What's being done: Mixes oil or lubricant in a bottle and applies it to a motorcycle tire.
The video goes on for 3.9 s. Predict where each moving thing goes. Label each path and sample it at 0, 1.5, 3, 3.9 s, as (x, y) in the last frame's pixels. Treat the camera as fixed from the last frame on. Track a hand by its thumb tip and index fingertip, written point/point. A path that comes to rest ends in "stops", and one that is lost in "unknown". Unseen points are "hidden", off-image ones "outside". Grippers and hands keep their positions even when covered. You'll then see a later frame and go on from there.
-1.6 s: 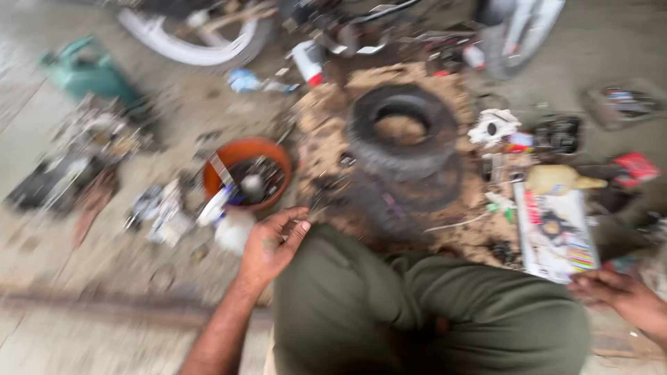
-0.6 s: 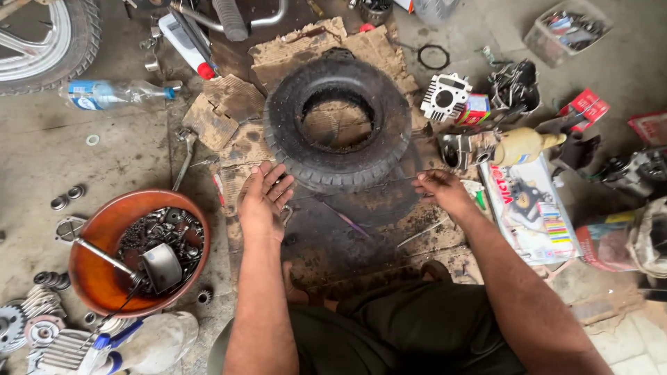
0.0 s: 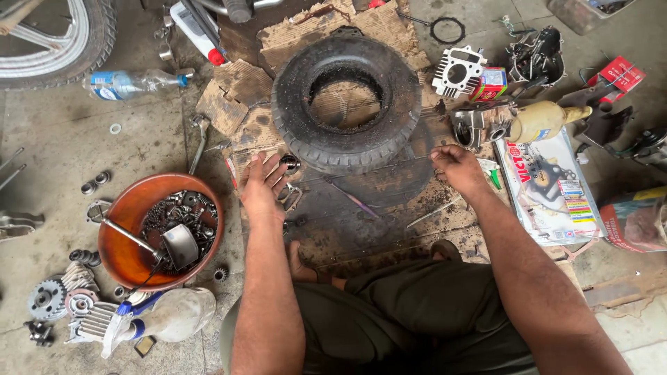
thin metal blade: (404, 164) (397, 174) (394, 185) (484, 214)
left hand: (255, 156)/(265, 154) (268, 156)/(271, 151) (239, 154)/(248, 160) (235, 160)/(245, 157)
right hand: (433, 155)/(432, 154) (455, 138)/(438, 145) (419, 180)/(423, 181) (507, 221)/(519, 219)

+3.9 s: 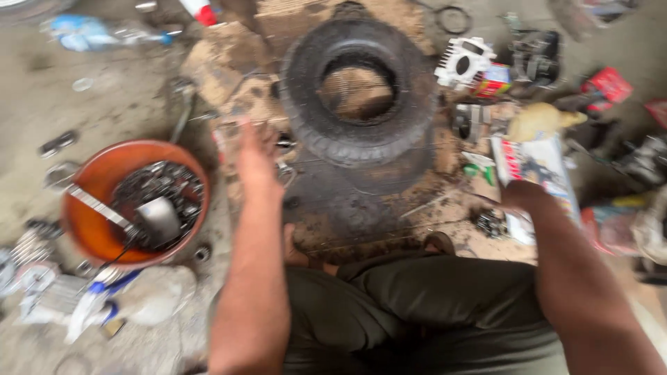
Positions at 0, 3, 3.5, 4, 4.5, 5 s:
translucent white plastic bottle: (154, 296) (119, 264) (172, 182) (380, 161) (393, 165) (381, 172)
blue and white spray head with tube: (94, 302) (15, 266) (100, 139) (338, 101) (331, 95) (309, 117)
thin metal blade: (482, 198) (444, 146) (442, 147) (468, 159) (495, 173) (525, 187)
left hand: (245, 123)/(251, 121) (73, 264)/(46, 267) (142, 171)/(96, 184) (366, 132)/(346, 133) (344, 127)/(339, 108) (338, 139)/(333, 99)
right hand: (503, 206)/(514, 204) (450, 147)/(453, 133) (444, 151)/(446, 140) (391, 195)/(407, 140) (406, 196)/(421, 135) (388, 212)/(418, 145)

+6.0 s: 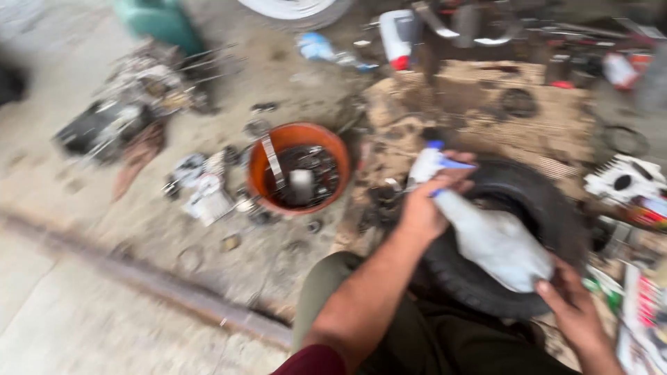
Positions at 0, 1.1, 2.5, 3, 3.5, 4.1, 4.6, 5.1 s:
translucent white plastic bottle: (496, 243) (468, 225) (496, 233) (485, 239) (552, 256) (602, 243) (572, 230) (548, 220)
blue and white spray head with tube: (431, 167) (578, 195) (513, 141) (494, 143) (342, 130) (253, 189) (258, 243) (253, 256)
left hand: (444, 179)/(453, 155) (522, 221)/(531, 205) (440, 148)/(452, 163) (433, 151)/(442, 162) (301, 128)/(321, 130) (238, 192)/(251, 188) (243, 239)/(264, 240) (274, 257)/(279, 261)
right hand: (538, 283)/(548, 257) (576, 253)/(575, 236) (573, 267)/(515, 257) (559, 267)/(515, 251) (598, 302)/(601, 251) (632, 290)/(630, 274) unknown

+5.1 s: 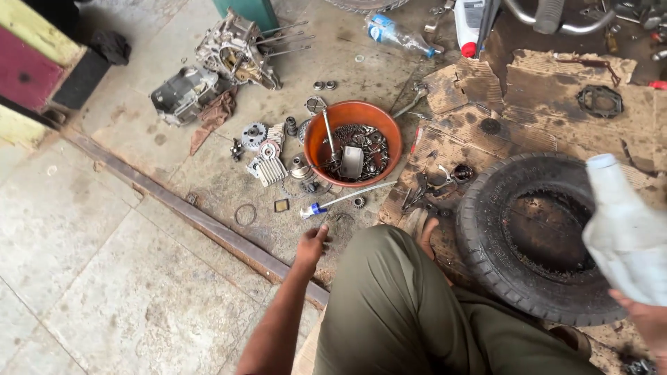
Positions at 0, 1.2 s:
translucent white plastic bottle: (628, 234) (200, 242)
left hand: (328, 225)/(330, 230) (236, 248)/(236, 230)
right hand: (624, 287)/(645, 275) (512, 210)/(521, 160)

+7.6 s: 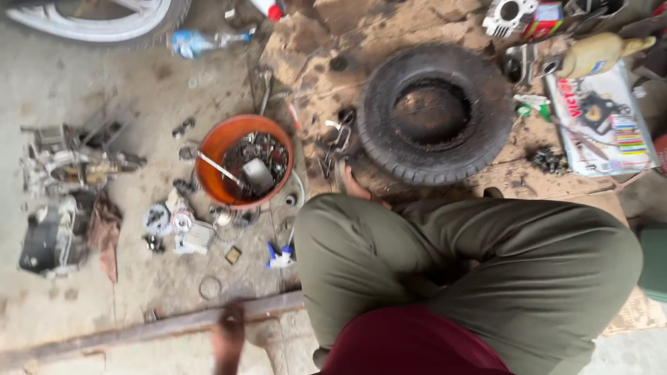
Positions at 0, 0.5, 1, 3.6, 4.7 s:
translucent white plastic bottle: hidden (214, 314) hidden (379, 103) (393, 103)
green plastic oil jug: (656, 266) (656, 266) outside hidden outside
left hand: (240, 310)/(242, 304) (237, 316)/(195, 330) unknown

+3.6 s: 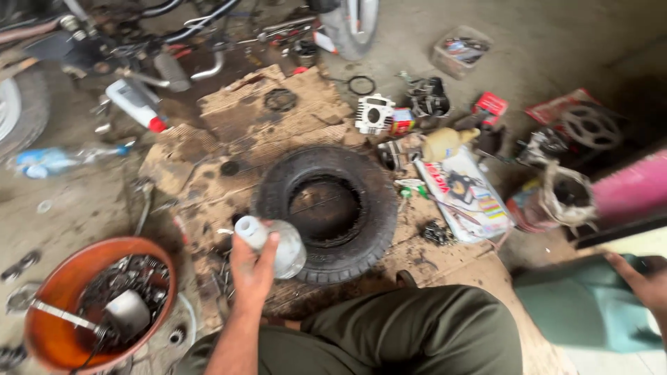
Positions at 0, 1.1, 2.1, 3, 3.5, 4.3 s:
translucent white plastic bottle: (274, 247) (288, 245) (287, 234) (291, 218) (295, 218) (297, 217)
green plastic oil jug: hidden (594, 299) (604, 306) (509, 199) (431, 177) (418, 171)
small dark jug cap: hidden (626, 267) outside hidden hidden hidden
left hand: (276, 236)/(265, 226) (291, 235)/(279, 224) (288, 230)/(271, 214) (323, 215)/(312, 192) (328, 216)/(318, 194) (330, 214)/(319, 191)

